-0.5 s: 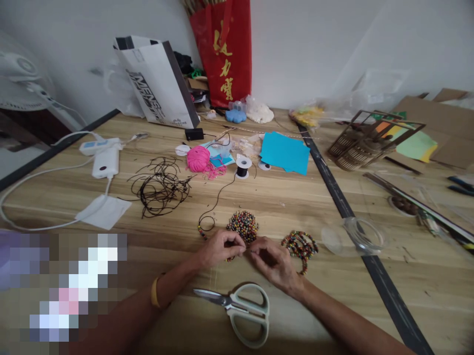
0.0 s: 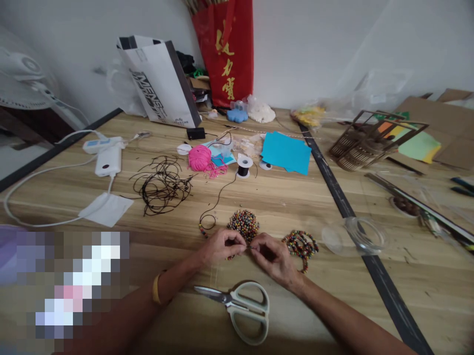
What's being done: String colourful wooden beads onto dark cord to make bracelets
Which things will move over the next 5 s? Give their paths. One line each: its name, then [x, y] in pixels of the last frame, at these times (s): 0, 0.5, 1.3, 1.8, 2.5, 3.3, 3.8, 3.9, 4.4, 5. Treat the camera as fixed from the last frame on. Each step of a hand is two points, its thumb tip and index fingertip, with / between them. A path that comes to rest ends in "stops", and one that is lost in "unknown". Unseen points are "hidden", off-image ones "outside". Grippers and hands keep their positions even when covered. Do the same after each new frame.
right hand: [252, 251]/[251, 251] [251, 251]/[250, 252] [250, 253]/[247, 253] [250, 252]/[249, 254] [249, 254]/[248, 254] [251, 253]/[248, 257] [263, 232]/[258, 231] [266, 227]/[260, 225] [262, 224]/[256, 225] [262, 231]/[258, 233]

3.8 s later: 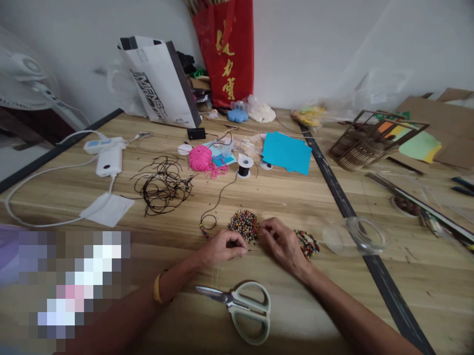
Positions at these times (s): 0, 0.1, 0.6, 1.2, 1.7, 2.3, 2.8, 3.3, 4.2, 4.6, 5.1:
right hand: [264, 232]/[259, 231] [267, 227]/[261, 225] [263, 224]/[257, 225] [263, 231]/[259, 233] [256, 251]/[252, 252] [254, 254]/[251, 253] stops

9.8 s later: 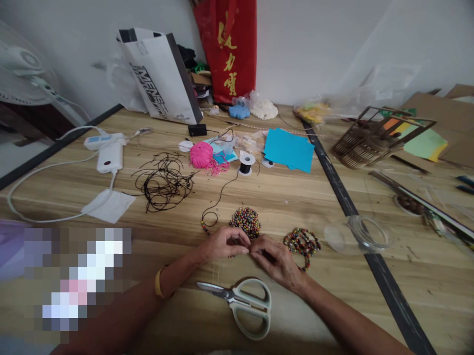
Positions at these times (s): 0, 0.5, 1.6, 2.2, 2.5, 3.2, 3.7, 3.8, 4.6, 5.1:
small wooden bead: hidden hidden hidden hidden hidden [257, 242] [251, 246] [252, 246] [250, 249] [249, 252]
right hand: [254, 254]/[251, 258] [254, 254]/[252, 258] [254, 257]/[252, 260] [266, 228]/[259, 227] [263, 227]/[258, 228] [258, 245]/[256, 246] [253, 252]/[252, 251] [253, 252]/[252, 251] [252, 253]/[251, 253] [250, 255]/[249, 255]

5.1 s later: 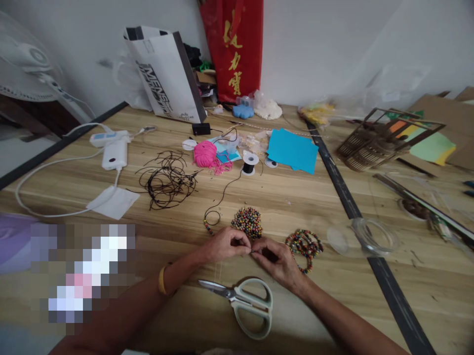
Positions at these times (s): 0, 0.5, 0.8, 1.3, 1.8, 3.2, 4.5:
right hand: [253, 255]/[252, 255] [253, 254]/[253, 254] [254, 254]/[253, 254] [253, 253]/[253, 255] [254, 253]/[254, 254] [256, 255]/[253, 257] [268, 235]/[263, 238]

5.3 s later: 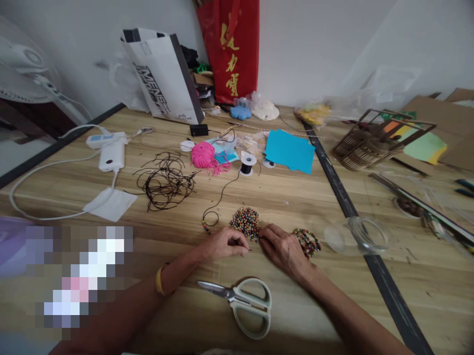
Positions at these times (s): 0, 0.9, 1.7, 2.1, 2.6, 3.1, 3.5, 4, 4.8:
small wooden bead: [259, 235] [251, 247] [250, 248] [250, 250] [249, 250] [249, 251] [249, 250] [250, 247] hidden
right hand: [262, 238]/[259, 241] [253, 251]/[251, 253] [252, 252]/[252, 254] [251, 254]/[251, 255] [251, 254]/[251, 255] [250, 255]/[250, 256] [252, 252]/[250, 255] stops

